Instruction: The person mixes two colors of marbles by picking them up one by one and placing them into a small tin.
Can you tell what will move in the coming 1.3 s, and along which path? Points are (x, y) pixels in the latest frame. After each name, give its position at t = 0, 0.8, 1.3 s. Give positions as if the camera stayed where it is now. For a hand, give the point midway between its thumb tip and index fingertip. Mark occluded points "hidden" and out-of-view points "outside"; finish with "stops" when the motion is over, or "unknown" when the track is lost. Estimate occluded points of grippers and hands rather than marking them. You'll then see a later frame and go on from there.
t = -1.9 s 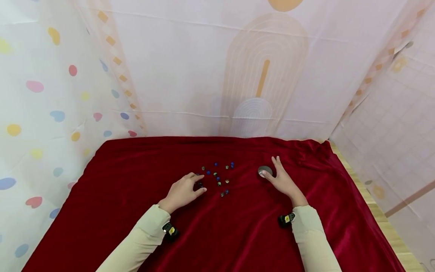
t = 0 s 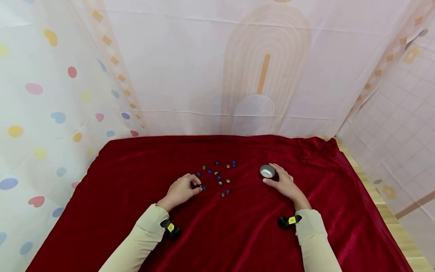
green glass marble: (200, 186) (207, 172) (224, 164)
left hand: (191, 186) (197, 172) (214, 164)

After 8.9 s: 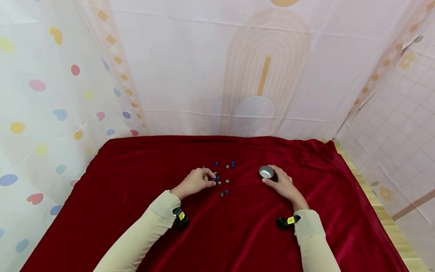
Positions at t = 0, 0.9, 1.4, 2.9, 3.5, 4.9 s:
blue marble: (216, 180) (237, 175) (245, 173) (261, 167) hidden hidden
left hand: (206, 181) (228, 175) (237, 174) (252, 167) (250, 165) (218, 159)

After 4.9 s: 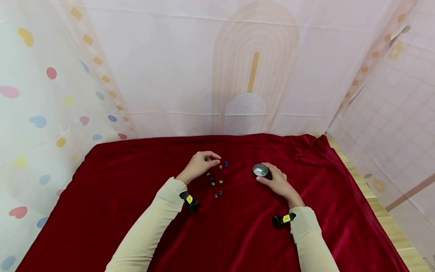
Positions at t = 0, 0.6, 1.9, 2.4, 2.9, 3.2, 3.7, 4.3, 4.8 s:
blue marble: (190, 176) (190, 176) (190, 176) (189, 175) (189, 175) (190, 175) (190, 175) (192, 173) (202, 167)
left hand: (210, 160) (194, 164) (183, 175) (182, 175) (183, 175) (183, 175) (183, 176) (184, 174) (195, 169)

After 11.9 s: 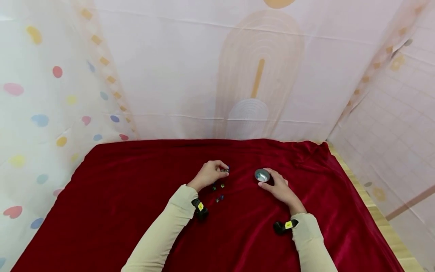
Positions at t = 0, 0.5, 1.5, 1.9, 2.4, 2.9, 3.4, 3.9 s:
green glass marble: (227, 171) (240, 172) (256, 173) (259, 174) hidden hidden hidden hidden
left hand: (219, 171) (232, 172) (246, 174) (249, 175) (246, 174) (233, 170) (219, 169) (208, 171)

